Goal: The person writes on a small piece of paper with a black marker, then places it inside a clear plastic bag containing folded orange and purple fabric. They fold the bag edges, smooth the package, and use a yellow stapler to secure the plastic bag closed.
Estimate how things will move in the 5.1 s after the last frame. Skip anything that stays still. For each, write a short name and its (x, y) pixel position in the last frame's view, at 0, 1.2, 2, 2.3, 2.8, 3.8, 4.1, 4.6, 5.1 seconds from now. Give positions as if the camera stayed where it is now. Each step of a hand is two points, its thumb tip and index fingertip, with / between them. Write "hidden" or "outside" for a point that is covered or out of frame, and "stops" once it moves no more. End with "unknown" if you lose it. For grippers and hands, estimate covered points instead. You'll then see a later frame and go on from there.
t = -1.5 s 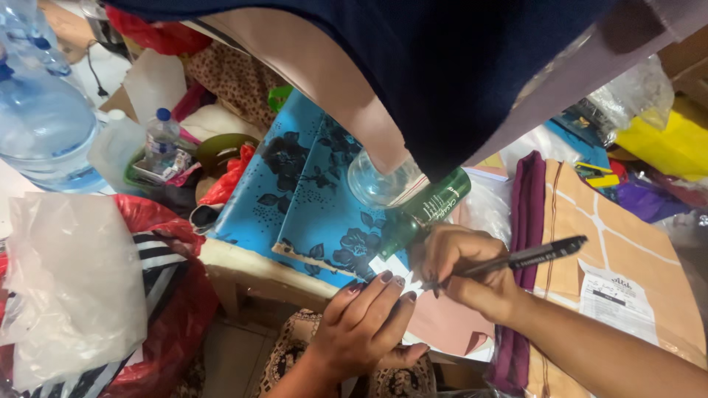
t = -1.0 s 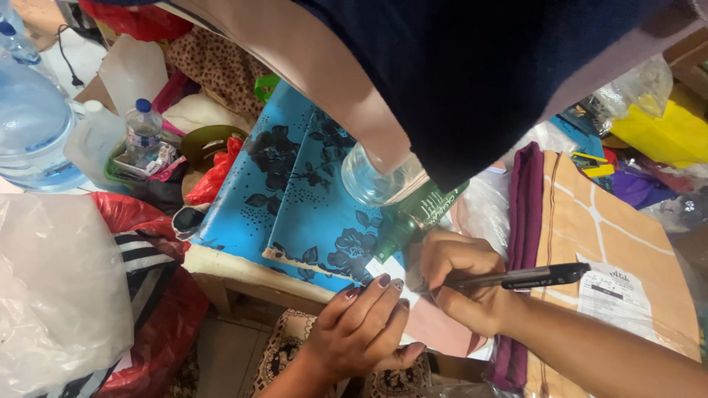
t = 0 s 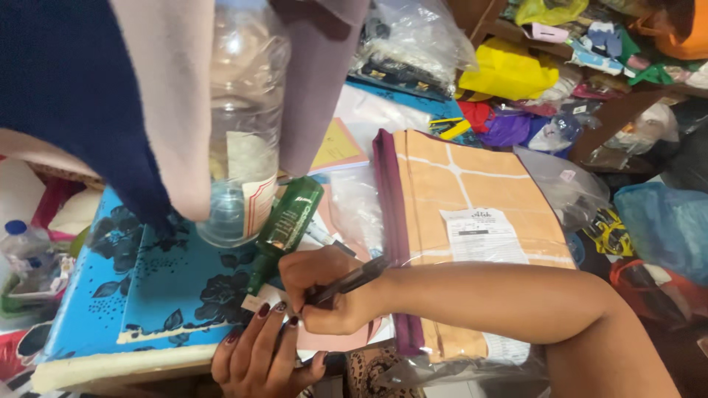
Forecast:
black pen: (345, 284) (341, 272) (349, 270) (349, 270) (357, 257) (350, 251) (351, 248) stops
right hand: (307, 312)/(311, 309) (308, 299)/(308, 298) (302, 296)/(310, 293) (309, 298)/(313, 294) (308, 288)/(309, 286) (307, 285)/(312, 281) (306, 282)/(312, 277) (310, 278)/(317, 273) (311, 272)/(314, 271)

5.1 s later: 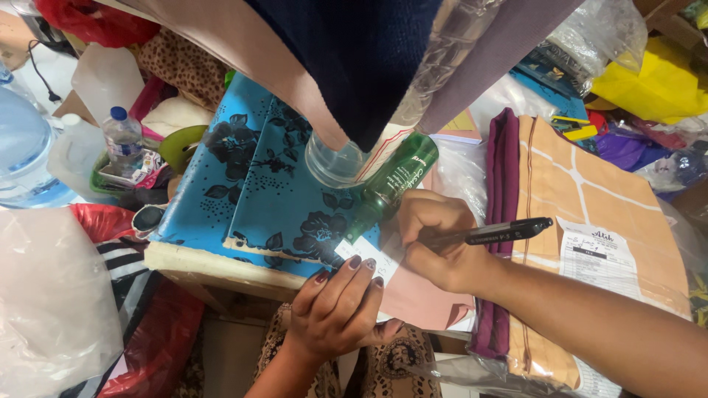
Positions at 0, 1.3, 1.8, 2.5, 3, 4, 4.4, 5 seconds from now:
black pen: (482, 235) (484, 231) (478, 226) (557, 124) (448, 191) stops
clear plastic bag: (542, 359) (542, 359) (542, 359) (542, 359) (542, 359) (548, 383) (520, 364) (544, 396)
left hand: (400, 314)/(377, 286) (401, 314)/(378, 283) (399, 312)/(376, 283) (378, 307)/(357, 276) (363, 311)/(344, 273) (412, 389)/(405, 341) (397, 379)/(398, 365) outside
right hand: (410, 246)/(417, 246) (412, 244)/(419, 246) (409, 237)/(419, 238) (516, 129)/(497, 127) (545, 327)/(519, 301) outside outside outside

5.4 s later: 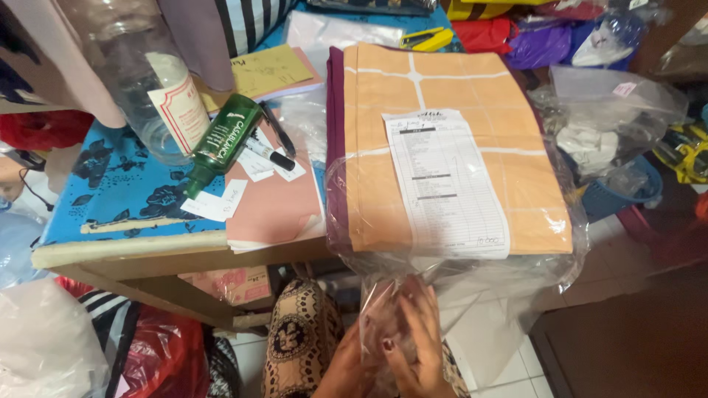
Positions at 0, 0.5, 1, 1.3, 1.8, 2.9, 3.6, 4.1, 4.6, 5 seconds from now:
left hand: (374, 323)/(385, 295) (392, 326)/(399, 329) (390, 334)/(387, 332) (391, 332)/(388, 331) (389, 330)/(391, 329) (394, 287)/(393, 277) (393, 279)/(403, 274) (387, 283)/(392, 278) (386, 286)/(389, 274) (393, 292)/(396, 283)
right hand: (389, 336)/(403, 293) (404, 331)/(408, 303) (402, 329)/(408, 326) (404, 331)/(409, 330) (398, 324)/(418, 289) (403, 293)/(407, 290) (401, 295)/(405, 293) (400, 294)/(407, 289) (400, 277)/(406, 269) (400, 275)/(401, 273)

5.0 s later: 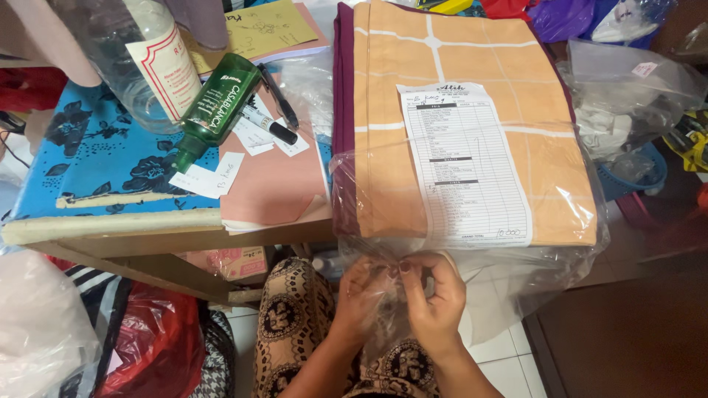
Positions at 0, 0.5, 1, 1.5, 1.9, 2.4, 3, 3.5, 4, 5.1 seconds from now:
left hand: (395, 280)/(398, 271) (388, 274)/(391, 264) (394, 288)/(392, 267) (392, 289)/(387, 270) (392, 286)/(387, 268) (381, 267)/(384, 254) (342, 277)/(373, 283) (364, 316)/(371, 291) (358, 319)/(360, 317) (347, 316)/(350, 308)
right hand: (406, 265)/(407, 263) (413, 270)/(413, 269) (417, 278)/(419, 273) (396, 286)/(413, 272) (412, 287)/(415, 284) (425, 308)/(433, 300) (548, 306)/(573, 310) (549, 290)/(555, 285) (555, 289)/(559, 296) (530, 295)/(535, 282)

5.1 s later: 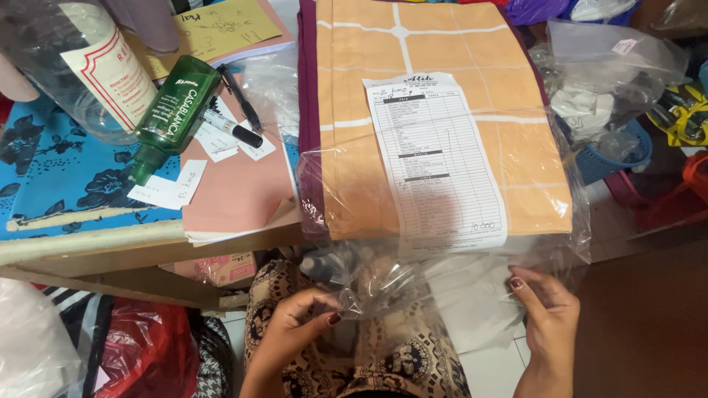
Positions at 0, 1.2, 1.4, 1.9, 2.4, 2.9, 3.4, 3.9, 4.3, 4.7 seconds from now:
clear plastic bag: (440, 248) (443, 242) (447, 250) (405, 255) (374, 255) (372, 253) (386, 251) (410, 250) (447, 255) (458, 262)
left hand: (333, 318)/(335, 310) (352, 317)/(308, 310) (448, 366)/(431, 323) (448, 313)/(451, 298) (440, 309)/(439, 301) (435, 308)/(435, 300) (437, 309)/(437, 302) (420, 320)/(421, 312) (373, 250)/(373, 219) (346, 174)/(344, 141)
right hand: (517, 285)/(521, 271) (541, 309)/(525, 288) (605, 311)/(513, 276) (447, 311)/(440, 294) (451, 309)/(443, 308) (442, 321)/(436, 313) (444, 323)/(439, 317) (493, 301)/(485, 285) (591, 267)/(597, 248) (542, 154)/(550, 119)

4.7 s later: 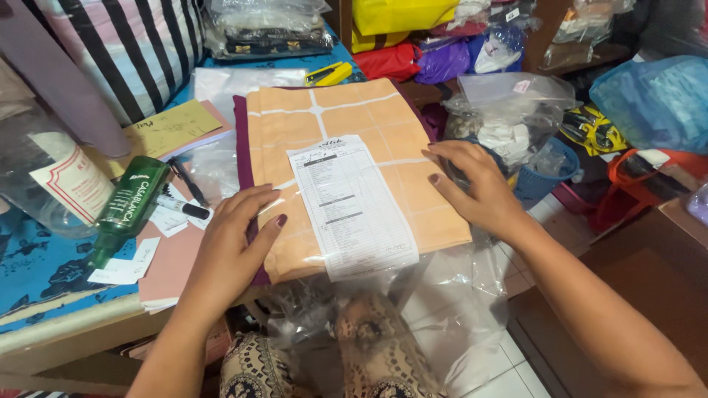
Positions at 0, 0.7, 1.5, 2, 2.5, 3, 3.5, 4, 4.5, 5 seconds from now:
clear plastic bag: (382, 276) (379, 270) (380, 269) (375, 270) (369, 268) (389, 332) (387, 333) (389, 327) (383, 312) (408, 347)
folded orange and purple fabric with receipt: (345, 177) (345, 177) (345, 177) (345, 177) (345, 177) (370, 245) (365, 247) (372, 243) (366, 240) (385, 275)
left hand: (278, 223)/(274, 197) (242, 191)/(245, 196) (257, 206)/(249, 204) (254, 206)/(247, 204) (245, 200)/(236, 204) (255, 267)/(253, 270) (264, 315)/(246, 295) (282, 320)/(290, 305) (285, 305)/(283, 280) (309, 353)/(296, 328)
right hand: (434, 178)/(430, 152) (440, 152)/(439, 148) (436, 148)/(433, 145) (454, 178)/(449, 182) (423, 179)/(415, 174) (471, 245)/(454, 226) (474, 253)/(456, 252) (481, 254)/(462, 255) (462, 233)/(448, 232) (486, 281)/(469, 269)

